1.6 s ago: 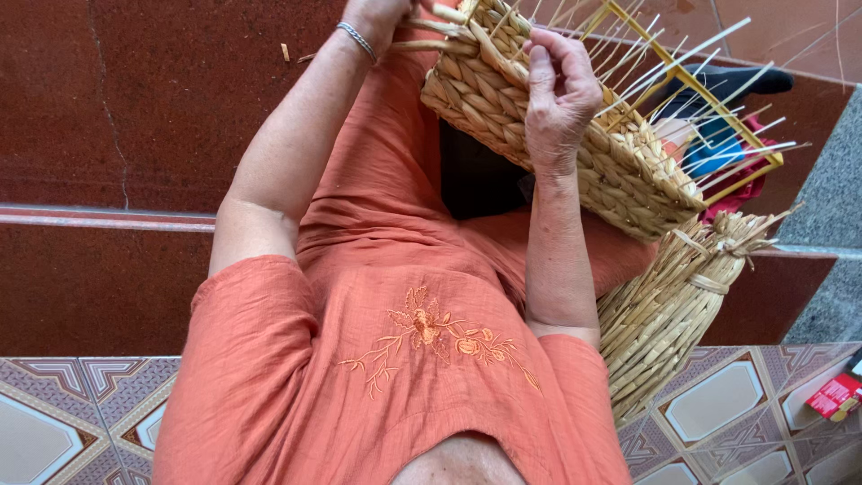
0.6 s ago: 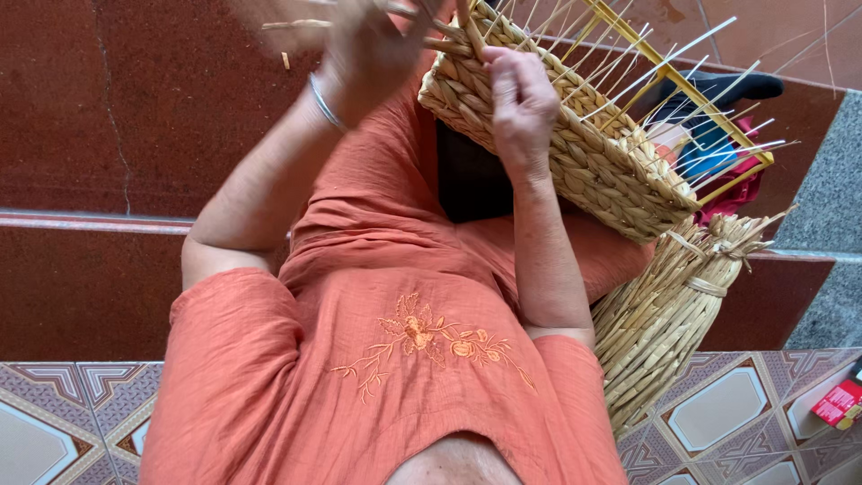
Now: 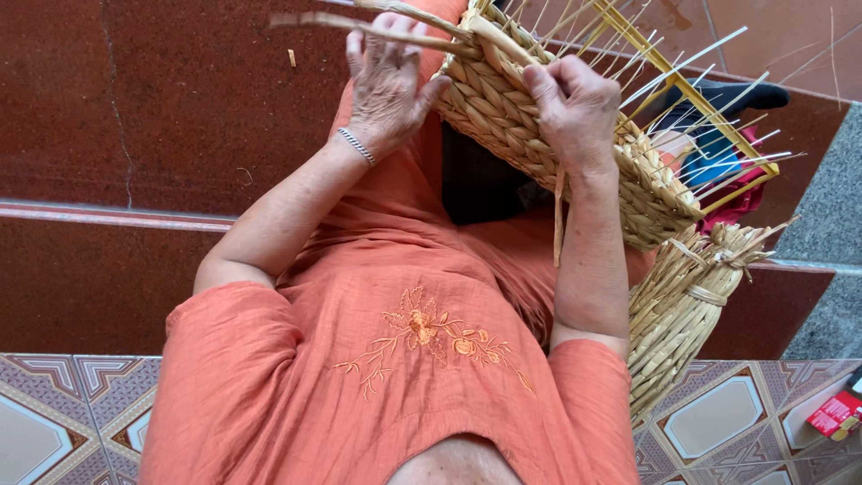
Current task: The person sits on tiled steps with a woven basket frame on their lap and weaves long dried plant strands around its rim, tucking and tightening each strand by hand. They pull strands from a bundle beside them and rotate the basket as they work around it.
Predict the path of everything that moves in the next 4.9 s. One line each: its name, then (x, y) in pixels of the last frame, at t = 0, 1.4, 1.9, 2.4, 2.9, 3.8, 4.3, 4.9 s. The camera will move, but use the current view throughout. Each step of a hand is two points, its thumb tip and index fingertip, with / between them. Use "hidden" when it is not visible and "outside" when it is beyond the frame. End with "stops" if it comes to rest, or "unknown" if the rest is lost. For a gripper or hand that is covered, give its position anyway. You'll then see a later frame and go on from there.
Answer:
woven basket with yellow frame: (593, 132) (588, 134) (585, 116) (585, 126) (586, 129) (592, 131) (598, 131) (606, 131)
twisted dried plant strand: (377, 30) (472, 96) (482, 135) (483, 142) (480, 147) hidden hidden (504, 147)
right hand: (529, 65)/(538, 84) (466, 117)/(480, 141) (481, 42)/(490, 32) outside (498, 20)/(512, 4) (527, 102)/(529, 102) (521, 145)/(542, 139) (552, 90)/(555, 78)

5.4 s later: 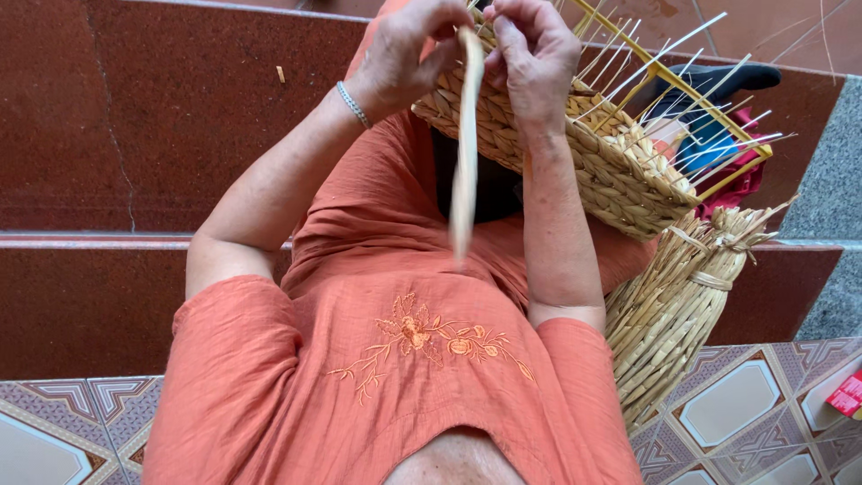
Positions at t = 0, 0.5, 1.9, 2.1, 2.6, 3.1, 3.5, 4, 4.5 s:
woven basket with yellow frame: (582, 128) (579, 127) (581, 129) (580, 127) (584, 127) (590, 122) (589, 123) (591, 128) (574, 153)
twisted dried plant strand: (467, 141) (671, 54) hidden hidden hidden hidden hidden hidden hidden
left hand: (470, 41)/(470, 25) (475, 38)/(488, 23) (497, 29)/(493, 30) (477, 37)/(514, 25) (487, 48)/(490, 34) (502, 51)/(499, 43) (497, 65)/(499, 54) (485, 66)/(489, 54) (452, 12)/(438, 5)
right hand: (502, 12)/(497, 5) (481, 48)/(476, 35) (494, 97)/(510, 88) (497, 103)/(511, 87) (563, 42)/(555, 14) (485, 86)/(484, 82) (533, 63)/(543, 49) (508, 83)/(532, 97) (544, 138)/(564, 140)

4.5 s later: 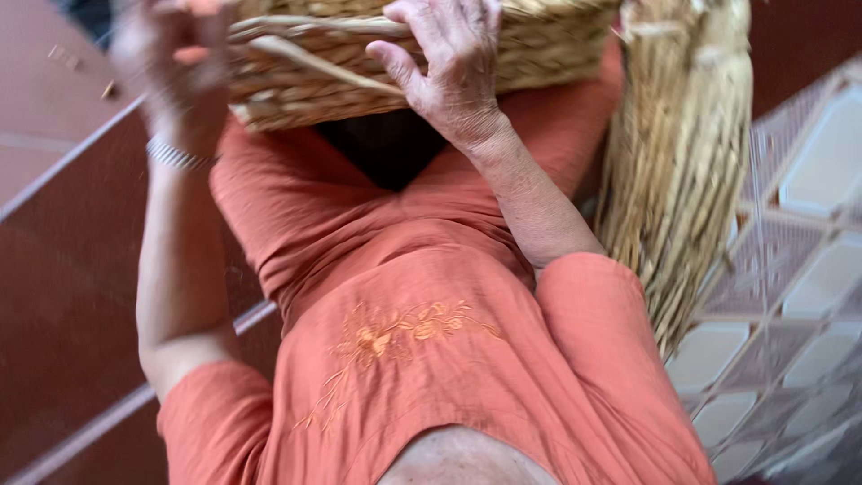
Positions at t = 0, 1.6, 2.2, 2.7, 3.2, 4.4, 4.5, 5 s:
woven basket with yellow frame: (424, 34) outside outside outside outside outside outside outside
long dried plant strand: hidden hidden (523, 17) (520, 17) (526, 22) (542, 84) (421, 22) (578, 99)
right hand: (380, 45)/(407, 28) outside outside outside (397, 33)/(402, 26) (327, 3)/outside outside outside

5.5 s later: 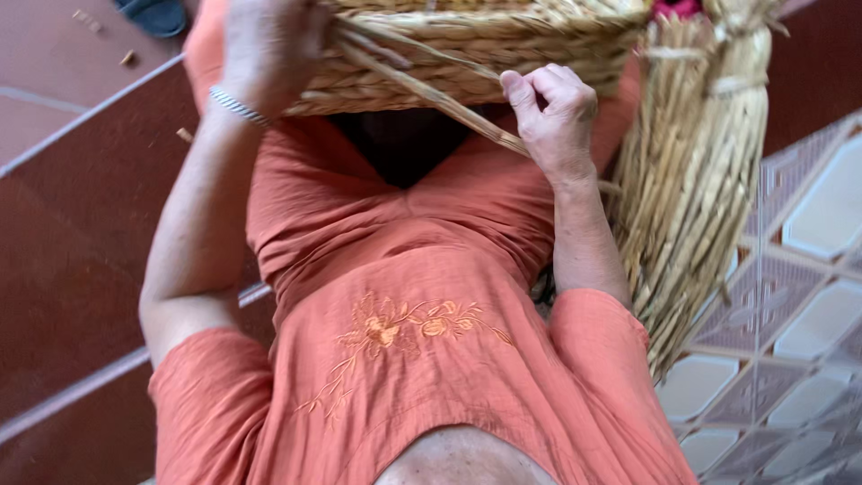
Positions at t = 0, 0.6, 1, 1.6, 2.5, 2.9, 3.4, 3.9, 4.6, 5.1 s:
woven basket with yellow frame: (465, 34) (446, 39) (470, 39) outside (447, 4) outside outside outside stops
long dried plant strand: (465, 115) (502, 129) (507, 124) (413, 36) (470, 88) (468, 85) (475, 80) (419, 35) hidden hidden
pale dried plant strand: hidden (647, 194) (666, 136) (594, 92) outside outside outside outside outside (530, 10)
left hand: (321, 4)/(315, 0) (308, 19)/(314, 7) (301, 22)/(311, 13) (353, 23)/(353, 19) outside (274, 16)/(282, 9) (335, 36)/outside outside (353, 26)/(346, 15) outside
right hand: (506, 77)/(518, 90) (648, 89)/(649, 95) (680, 135)/(683, 134) outside (530, 3)/outside outside outside outside outside outside

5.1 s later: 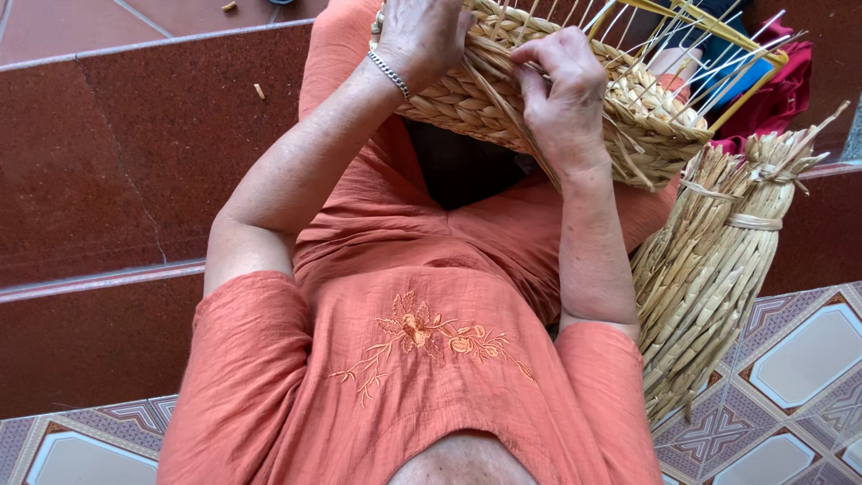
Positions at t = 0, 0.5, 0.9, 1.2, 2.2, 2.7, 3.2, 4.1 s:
pale dried plant strand: (606, 124) (597, 120) (617, 157) (649, 150) hidden hidden hidden hidden
left hand: (476, 7)/(463, 2) (484, 29)/(489, 10) (470, 61)/(487, 48) (497, 89)/(492, 62) (494, 30)/(490, 24) (510, 7)/(500, 19) unknown
right hand: (515, 63)/(514, 56) (498, 99)/(506, 82) (520, 56)/(529, 56) (525, 35)/(537, 39) (504, 64)/(527, 77) (499, 91)/(512, 83) (557, 54)/(553, 45) (542, 26)/(530, 9)

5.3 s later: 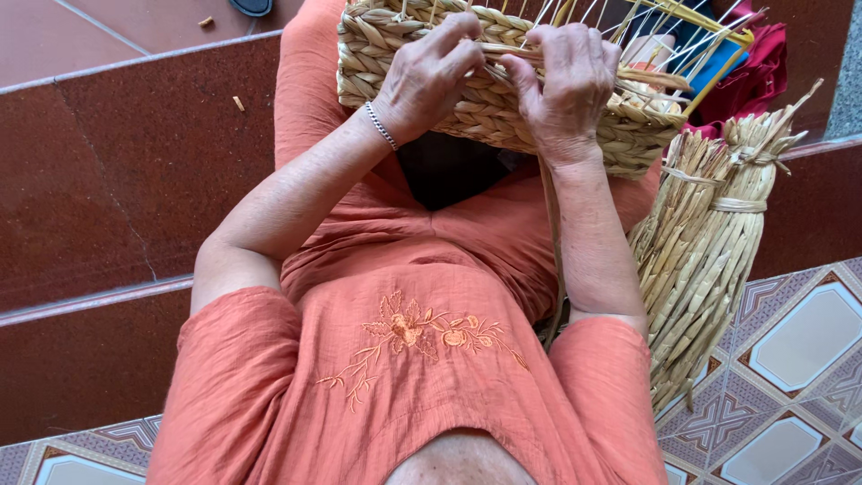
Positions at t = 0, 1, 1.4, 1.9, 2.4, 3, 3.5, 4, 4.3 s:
pale dried plant strand: (554, 222) (569, 245) (575, 255) (552, 189) (480, 185) (669, 177) (672, 173) (707, 165) (693, 166)
left hand: (471, 63)/(473, 58) (492, 43)/(516, 14) (485, 85)/(507, 58) (488, 25)/(495, 11) (513, 12)/(497, 13) (515, 52)/(508, 40) (506, 38)/(507, 30) (516, 25)/outside (510, 39)/(534, 14)
right hand: (504, 59)/(535, 43) (520, 103)/(527, 83) (524, 104)/(540, 83) (531, 36)/(537, 30) (494, 75)/(490, 67) (564, 46)/(582, 11) (539, 75)/(557, 80) (598, 109)/(612, 114) (540, 136)/(556, 111)

